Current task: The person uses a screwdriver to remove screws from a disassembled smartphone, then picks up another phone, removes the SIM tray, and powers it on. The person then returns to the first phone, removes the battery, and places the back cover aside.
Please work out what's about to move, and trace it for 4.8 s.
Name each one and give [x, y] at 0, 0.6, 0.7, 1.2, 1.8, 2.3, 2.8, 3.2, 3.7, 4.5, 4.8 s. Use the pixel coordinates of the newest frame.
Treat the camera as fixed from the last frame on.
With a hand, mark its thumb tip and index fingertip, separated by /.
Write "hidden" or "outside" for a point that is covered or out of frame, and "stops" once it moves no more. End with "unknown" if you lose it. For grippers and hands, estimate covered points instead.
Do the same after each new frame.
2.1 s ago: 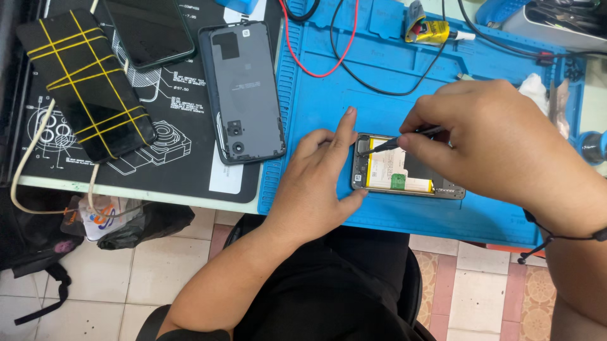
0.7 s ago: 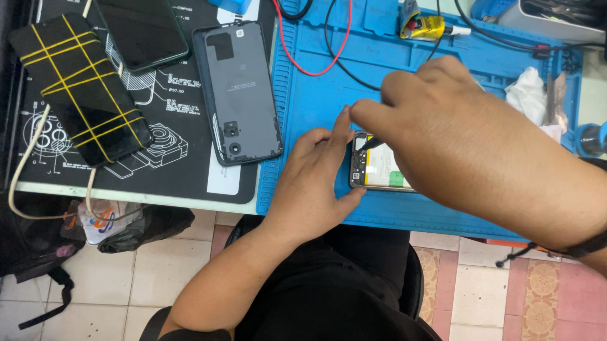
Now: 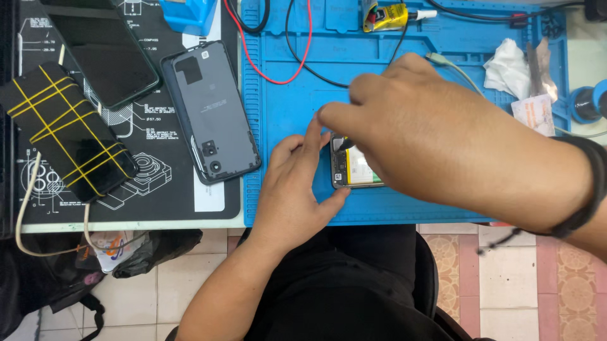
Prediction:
precision screwdriver: [348, 143] [391, 143] [390, 148] [377, 154] [365, 158] [356, 161] [372, 166] [378, 165] hidden hidden hidden
opened smartphone with exposed battery: [375, 167] [391, 158] [391, 158] [384, 164] [359, 175] [356, 168] [368, 159] [369, 158] [357, 145] [362, 147] [363, 145]
left hand: [343, 192]/[317, 115] [347, 192]/[321, 112] [348, 192]/[322, 112] [349, 192]/[322, 112] [345, 190]/[321, 111] [348, 190]/[321, 110] [347, 192]/[321, 111] [350, 191]/[324, 111] [350, 193]/[324, 111] [355, 191]/[358, 169] [355, 191]/[357, 169]
right hand: [372, 141]/[340, 122] [385, 156]/[390, 136] [384, 158]/[388, 141] [380, 159]/[393, 148] [382, 185]/[384, 154] [367, 176]/[357, 135] [380, 177]/[387, 164] [375, 175]/[386, 159] [389, 192]/[382, 183] [403, 187]/[374, 172] [404, 185]/[386, 177]

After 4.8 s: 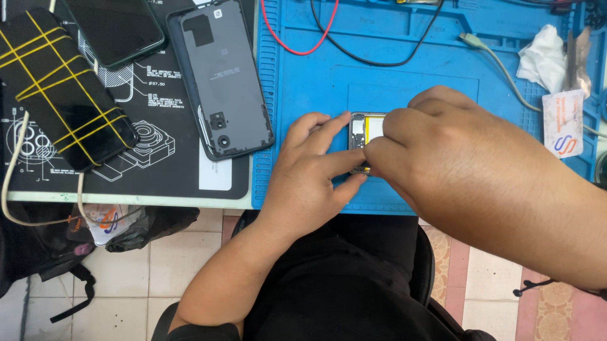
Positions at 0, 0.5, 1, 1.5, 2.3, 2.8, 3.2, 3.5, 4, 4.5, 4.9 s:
precision screwdriver: hidden hidden hidden hidden hidden [373, 160] [369, 159] [376, 156] [414, 154] [397, 160] [392, 163]
opened smartphone with exposed battery: [375, 131] [376, 130] [364, 137] [378, 129] [368, 149] [374, 156] [376, 163] [381, 134] [403, 141] [396, 142] [387, 130]
left hand: [362, 177]/[366, 155] [364, 177]/[369, 154] [364, 176]/[362, 119] [364, 177]/[362, 109] [365, 179]/[357, 105] [365, 178]/[359, 103] [367, 180]/[361, 103] [366, 181]/[361, 104] [367, 181]/[362, 106] [367, 182]/[373, 125] [365, 182]/[367, 115]
right hand: [416, 175]/[399, 165] [405, 176]/[400, 166] [417, 163]/[373, 146] [417, 176]/[407, 161] [402, 176]/[372, 124] [401, 167]/[368, 121] [397, 170]/[383, 148] [398, 170]/[386, 155] [412, 160]/[421, 146] [408, 156]/[438, 154] [417, 180]/[428, 182]

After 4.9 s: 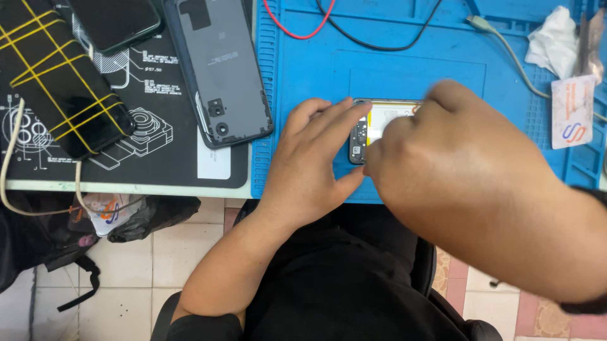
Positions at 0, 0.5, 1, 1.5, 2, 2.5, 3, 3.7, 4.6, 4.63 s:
precision screwdriver: [394, 152] [387, 155] [383, 155] [409, 153] [434, 149] [416, 152] [415, 153] [410, 142] [398, 159] [398, 160]
opened smartphone with exposed battery: [389, 118] [395, 135] [395, 113] [403, 118] [417, 132] [414, 133] stops
left hand: [366, 172]/[368, 103] [371, 173]/[369, 94] [370, 172]/[371, 93] [372, 175]/[369, 95] [372, 176]/[370, 99] [366, 175]/[364, 100] [367, 175]/[362, 101] [364, 176]/[360, 99] [360, 176]/[346, 85] [361, 175]/[347, 84]
right hand: [418, 169]/[429, 171] [412, 166]/[409, 132] [403, 179]/[389, 135] [410, 180]/[402, 138] [435, 144]/[438, 146] [420, 141]/[429, 151] [413, 151]/[420, 145] [413, 126]/[424, 140] [392, 163]/[406, 160] [392, 163]/[406, 160]

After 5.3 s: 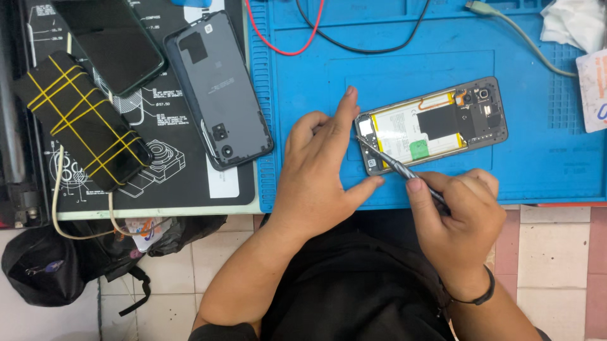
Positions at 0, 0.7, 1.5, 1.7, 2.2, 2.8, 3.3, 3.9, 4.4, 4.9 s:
precision screwdriver: [411, 177] [412, 180] [407, 176] [410, 172] [406, 168] [407, 175] [402, 164] [410, 186] [419, 188] [420, 190]
left hand: [380, 182]/[350, 89] [374, 184]/[344, 93] [376, 185]/[344, 94] [374, 184]/[342, 92] [375, 185]/[340, 93] [372, 186]/[338, 94] [373, 187]/[340, 95] [374, 186]/[342, 96] stops
right hand: [409, 178]/[420, 179] [412, 179]/[420, 181] [407, 177]/[419, 182] [404, 171]/[418, 178] [402, 166]/[416, 176] [405, 172]/[416, 181] [401, 164]/[411, 173] [409, 186]/[422, 192] [419, 186]/[431, 193] [421, 190]/[434, 195]

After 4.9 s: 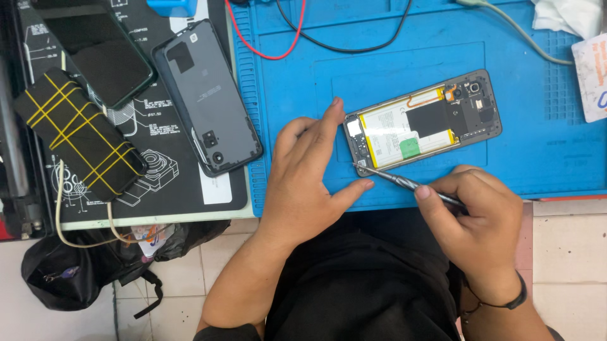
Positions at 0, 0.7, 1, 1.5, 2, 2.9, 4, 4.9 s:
precision screwdriver: [417, 188] [417, 186] [410, 180] [433, 175] [452, 84] [427, 140] [455, 144] [434, 141]
left hand: [372, 187]/[336, 100] [371, 187]/[337, 102] [372, 187]/[337, 104] [358, 172]/[337, 106] [364, 191]/[339, 103] [353, 164]/[346, 140] [376, 196]/[358, 115] [383, 189]/[354, 100]
right hand: [419, 188]/[432, 193] [420, 188]/[432, 190] [410, 178]/[423, 182] [436, 172]/[448, 177] [471, 81]/[476, 75] [442, 130]/[442, 142] [461, 148]/[478, 130] [436, 139]/[452, 133]

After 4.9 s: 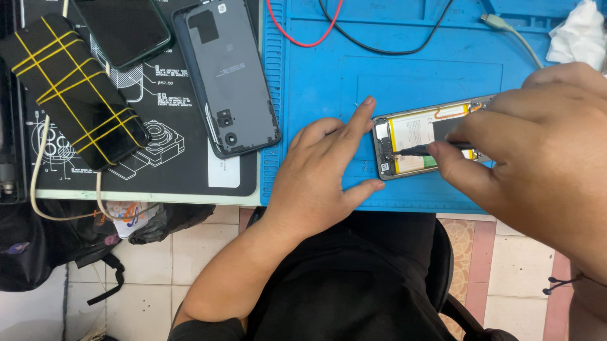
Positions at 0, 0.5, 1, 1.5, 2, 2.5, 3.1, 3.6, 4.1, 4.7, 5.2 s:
precision screwdriver: [441, 149] [432, 152] [431, 151] [403, 151] [430, 147] [440, 140] [436, 158] [437, 157] [444, 166] [402, 196] [428, 198]
opened smartphone with exposed battery: [437, 137] [436, 138] [436, 138] [407, 152] [431, 138] [441, 137] stops
right hand: [443, 147]/[460, 144] [437, 151]/[459, 149] [435, 152]/[465, 151] [418, 164]/[406, 138] [445, 159]/[436, 140] [451, 139]/[445, 128] [440, 162]/[437, 151] [446, 160]/[442, 149] [452, 172]/[450, 155] [403, 200]/[411, 190] [433, 200]/[436, 188]

